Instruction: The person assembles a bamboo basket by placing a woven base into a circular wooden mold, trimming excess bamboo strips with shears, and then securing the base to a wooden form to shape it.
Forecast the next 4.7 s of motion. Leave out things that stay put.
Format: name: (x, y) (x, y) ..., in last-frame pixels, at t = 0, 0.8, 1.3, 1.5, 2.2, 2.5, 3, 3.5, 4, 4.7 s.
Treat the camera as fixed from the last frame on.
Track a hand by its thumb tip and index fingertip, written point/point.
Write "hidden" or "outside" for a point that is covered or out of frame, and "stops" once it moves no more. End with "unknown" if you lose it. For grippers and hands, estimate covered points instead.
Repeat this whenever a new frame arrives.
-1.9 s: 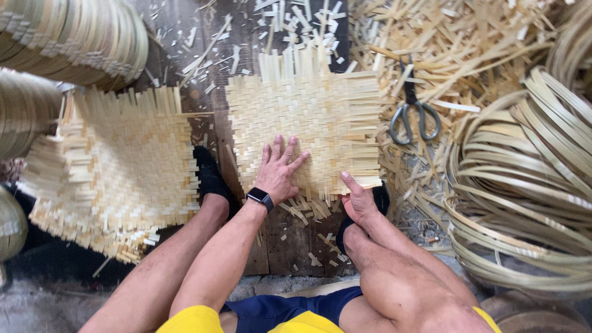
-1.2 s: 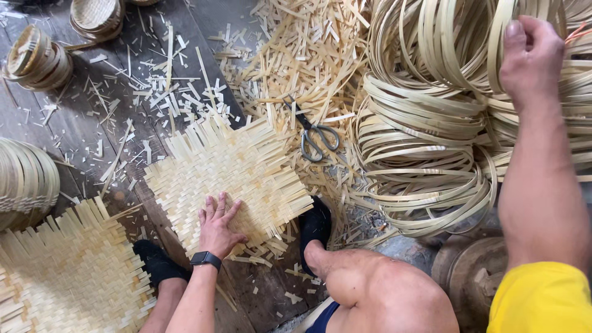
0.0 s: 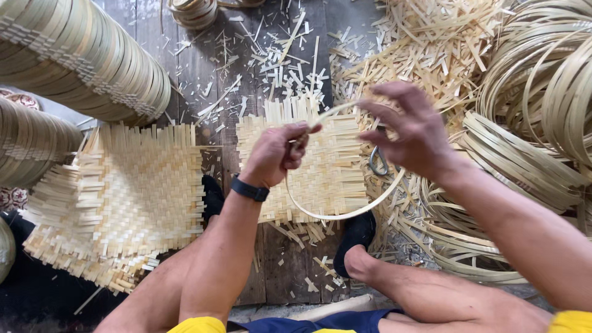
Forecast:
thin bamboo hoop: (347, 161) (354, 218) (307, 121) (312, 145) (304, 126) (309, 164) (304, 149) (300, 162) (289, 153) (290, 156)
left hand: (297, 121)/(316, 131) (283, 126)/(298, 167) (230, 124)/(244, 135) (245, 119)/(249, 138) (230, 122)/(240, 144) (258, 122)/(257, 142) (236, 129)/(250, 146) (244, 132)/(250, 151) (247, 145)/(241, 143) (248, 160)/(244, 157)
right hand: (358, 136)/(362, 106) (312, 164)/(311, 163) (381, 101)/(361, 113) (375, 106)/(359, 118) (376, 108)/(356, 119) (361, 118)/(356, 140) (363, 116)/(362, 139) (347, 121)/(350, 143) (330, 148)/(333, 139) (329, 148)/(334, 149)

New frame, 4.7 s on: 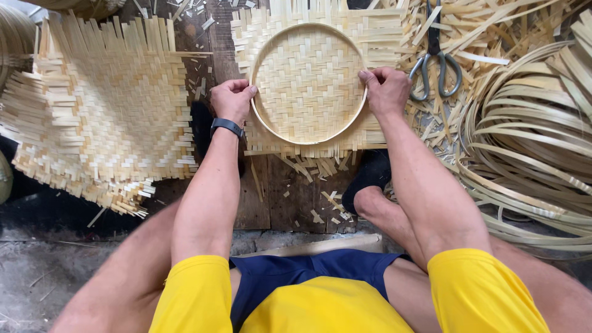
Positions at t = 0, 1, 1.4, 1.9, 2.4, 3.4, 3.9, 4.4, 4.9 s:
woven bamboo mat: (313, 81) (313, 81) (312, 74) (317, 66) (317, 71) (316, 99) (324, 115) (310, 75) (296, 101)
thin bamboo hoop: (308, 83) (307, 87) (313, 82) (317, 79) (315, 79) (313, 103) (323, 116) (309, 80) (298, 108)
round wooden mold: hidden hidden hidden hidden hidden hidden hidden (309, 76) (298, 105)
metal shears: (434, 57) (434, 57) (434, 57) (434, 57) (434, 57) (434, 57) (434, 57) (434, 57) (420, 90)
left hand: (254, 86)/(249, 83) (254, 92)/(249, 90) (295, 41)/(284, 21) (305, 21)/(305, 9) (307, 12)/(296, 34) (268, 58)/(270, 84) (298, 71)/(285, 81) (305, 138)/(311, 116) (326, 127)/(280, 78)
right hand: (362, 73)/(369, 75) (361, 76)/(368, 77) (286, 149)/(284, 103) (296, 105)/(297, 85) (323, 20)/(321, 24) (280, 39)/(300, 57) (370, 82)/(380, 73) (425, 88)/(432, 83) (410, 118)/(422, 111)

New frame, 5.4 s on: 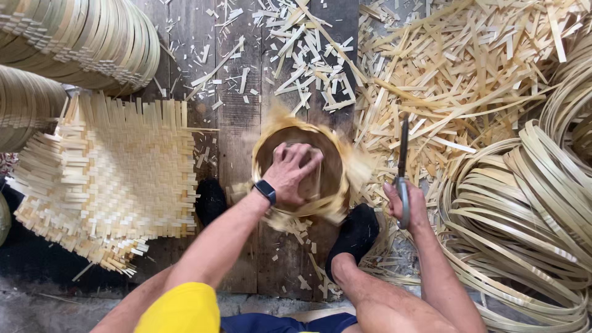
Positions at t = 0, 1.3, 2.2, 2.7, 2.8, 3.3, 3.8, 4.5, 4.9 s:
metal shears: (402, 180) (359, 155) (354, 152) (355, 156) (356, 159) (363, 164) (360, 165) (358, 162) (353, 162)
left hand: (304, 203)/(322, 153) (314, 194)/(300, 137) (292, 199)/(314, 146) (320, 192)/(288, 144) (317, 195)/(289, 142) (305, 205)/(303, 142) (331, 186)/(273, 153) (312, 202)/(298, 146) (309, 205)/(305, 146)
right hand: (382, 185)/(390, 193) (360, 163)/(378, 159) (358, 160)/(375, 151) (362, 164)/(376, 160) (371, 162)/(378, 162) (374, 166)/(381, 167) (380, 157)/(376, 153) (361, 170)/(380, 145) (360, 168)/(374, 163)

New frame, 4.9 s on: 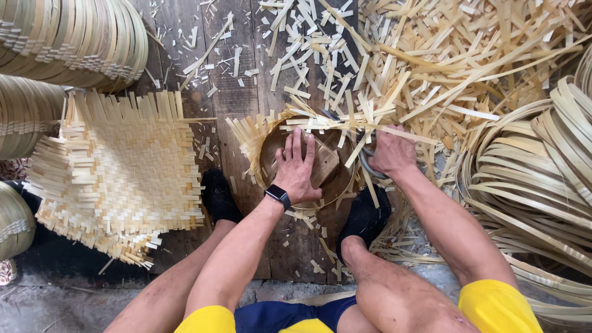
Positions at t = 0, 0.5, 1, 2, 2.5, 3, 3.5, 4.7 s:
metal shears: (363, 146) (363, 149) (373, 150) (370, 150) (363, 150) (357, 145) (419, 115) (416, 135)
left hand: (318, 193)/(309, 134) (335, 165)/(301, 132) (329, 186)/(318, 138) (326, 185)/(294, 129) (315, 202)/(317, 138) (331, 191)/(322, 144) (324, 189)/(320, 146) (267, 155)/(262, 157)
right hand: (371, 151)/(386, 145) (376, 144)/(384, 135) (387, 142)/(392, 137) (378, 146)/(390, 137) (373, 150)/(384, 125) (378, 150)/(382, 128) (401, 123)/(425, 129) (348, 168)/(362, 160)

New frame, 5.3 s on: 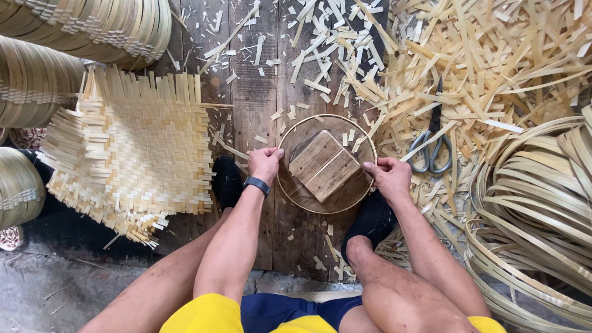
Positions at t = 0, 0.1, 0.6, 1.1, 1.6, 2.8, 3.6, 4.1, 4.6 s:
woven bamboo mat: hidden hidden hidden (344, 116) (308, 117) (321, 96) outside outside hidden
thin bamboo hoop: (327, 164) (326, 163) (321, 146) (344, 116) (308, 117) (321, 97) outside outside hidden
round wooden mold: (326, 166) (324, 163) (320, 147) (358, 126) (372, 153) hidden (323, 133) stops
left hand: (280, 153)/(276, 152) (281, 149)/(280, 147) (298, 179)/(301, 179) (326, 145)/(319, 120) (265, 106)/(270, 95) (308, 158)/(320, 142) outside (162, 90)/(103, 47) (207, 154)/(175, 137)
right hand: (366, 163)/(372, 162) (367, 163)/(371, 160) (353, 172)/(352, 176) (327, 153)/(391, 111) (386, 177)/(376, 138) (366, 184)/(366, 181) (372, 185)/(373, 180) stops

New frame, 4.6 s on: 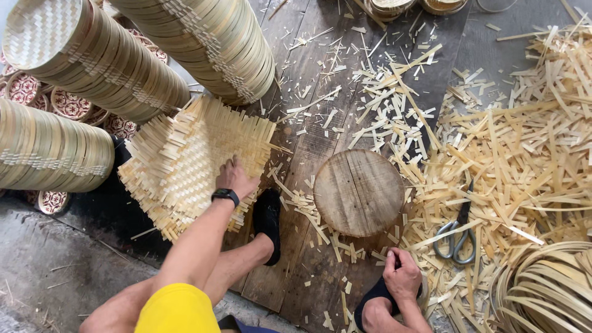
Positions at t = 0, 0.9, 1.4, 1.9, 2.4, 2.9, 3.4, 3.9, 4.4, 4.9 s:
woven bamboo mat: (217, 159) (365, 189) (369, 190) (369, 185) (371, 187) (372, 180) (381, 180) (382, 180) (377, 192) (386, 201)
thin bamboo hoop: hidden hidden hidden hidden hidden hidden hidden outside outside (396, 185)
left hand: (253, 179)/(233, 157) (336, 254)/(350, 236) (315, 186)/(309, 182) (321, 185)/(316, 180) (320, 183)/(315, 180) (341, 231)/(363, 204) (346, 234)/(367, 201) (349, 235)/(368, 196) (366, 225)/(362, 193) (325, 142)/(333, 155)
right hand: (390, 252)/(392, 249) (440, 222)/(419, 217) (410, 232)/(408, 230) (385, 219)/(411, 203) (382, 220)/(410, 206) (383, 219)/(411, 205) (388, 219)/(413, 206) outside outside (495, 192)/(502, 177)

